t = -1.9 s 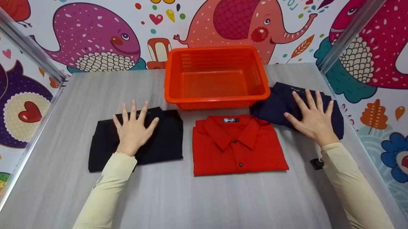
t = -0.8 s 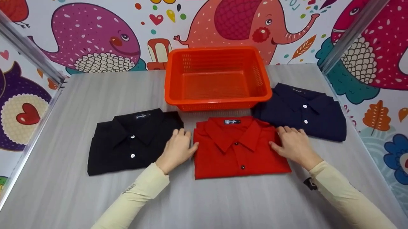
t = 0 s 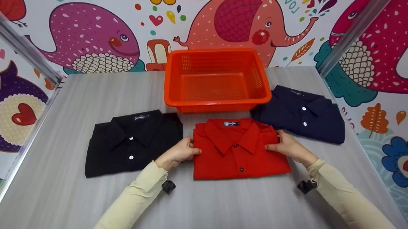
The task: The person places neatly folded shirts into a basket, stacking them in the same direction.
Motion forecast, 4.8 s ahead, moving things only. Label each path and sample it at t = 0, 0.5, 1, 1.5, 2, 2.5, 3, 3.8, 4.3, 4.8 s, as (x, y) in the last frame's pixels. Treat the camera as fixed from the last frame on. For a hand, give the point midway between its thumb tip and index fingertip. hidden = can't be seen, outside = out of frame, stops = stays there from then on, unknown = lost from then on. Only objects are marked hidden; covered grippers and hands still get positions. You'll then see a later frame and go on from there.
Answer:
folded red shirt: (239, 149) (237, 150) (232, 151) (227, 144) (225, 131) (224, 117) (227, 91) (221, 71) (220, 72) (212, 86)
left hand: (200, 149) (199, 148) (191, 146) (187, 143) (181, 131) (179, 116) (182, 90) (184, 66) (186, 67) (182, 74)
right hand: (268, 143) (262, 142) (259, 140) (259, 138) (263, 128) (263, 114) (266, 86) (256, 55) (249, 54) (247, 58)

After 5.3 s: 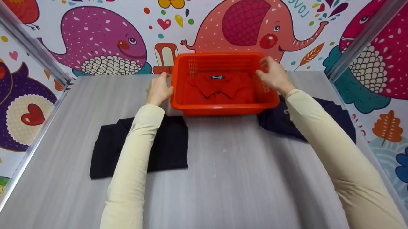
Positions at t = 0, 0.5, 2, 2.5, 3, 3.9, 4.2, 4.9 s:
left hand: (171, 84) (160, 92) (141, 126) (99, 135) (97, 148) (103, 143) stops
right hand: (258, 70) (262, 73) (239, 132) (229, 146) (210, 146) (183, 141) (180, 141) (179, 141)

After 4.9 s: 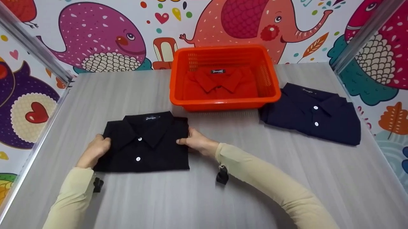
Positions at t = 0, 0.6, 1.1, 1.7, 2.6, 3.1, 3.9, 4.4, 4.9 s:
folded black shirt: (143, 143) (153, 147) (176, 146) (193, 138) (213, 116) (218, 104) (220, 82) (224, 73) (225, 68)
left hand: (103, 139) (116, 146) (132, 147) (151, 142) (169, 122) (174, 108) (178, 81) (184, 68) (187, 59)
right hand: (180, 137) (193, 138) (217, 135) (236, 130) (256, 111) (262, 102) (262, 77) (263, 61) (265, 54)

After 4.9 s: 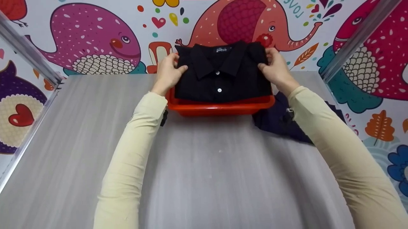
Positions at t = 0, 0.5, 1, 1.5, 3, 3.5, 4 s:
folded black shirt: (221, 74) (218, 88) stops
left hand: (183, 64) (182, 75) (177, 84) (184, 90) (245, 128) (262, 126) (263, 130)
right hand: (260, 62) (259, 70) (260, 81) (272, 91) (286, 122) (310, 123) (332, 126)

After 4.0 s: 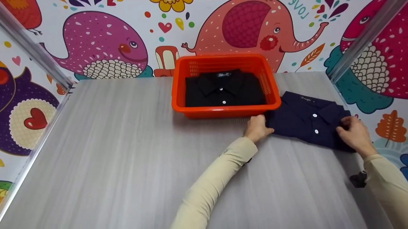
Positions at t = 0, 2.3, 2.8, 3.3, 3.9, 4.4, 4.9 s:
folded navy shirt: (311, 122) (309, 140) (308, 146) (293, 151) (276, 156) (259, 156) (245, 152)
left hand: (270, 131) (268, 140) (268, 137) (249, 141) (229, 146) (216, 149) (203, 146)
right hand: (340, 127) (335, 144) (334, 148) unknown

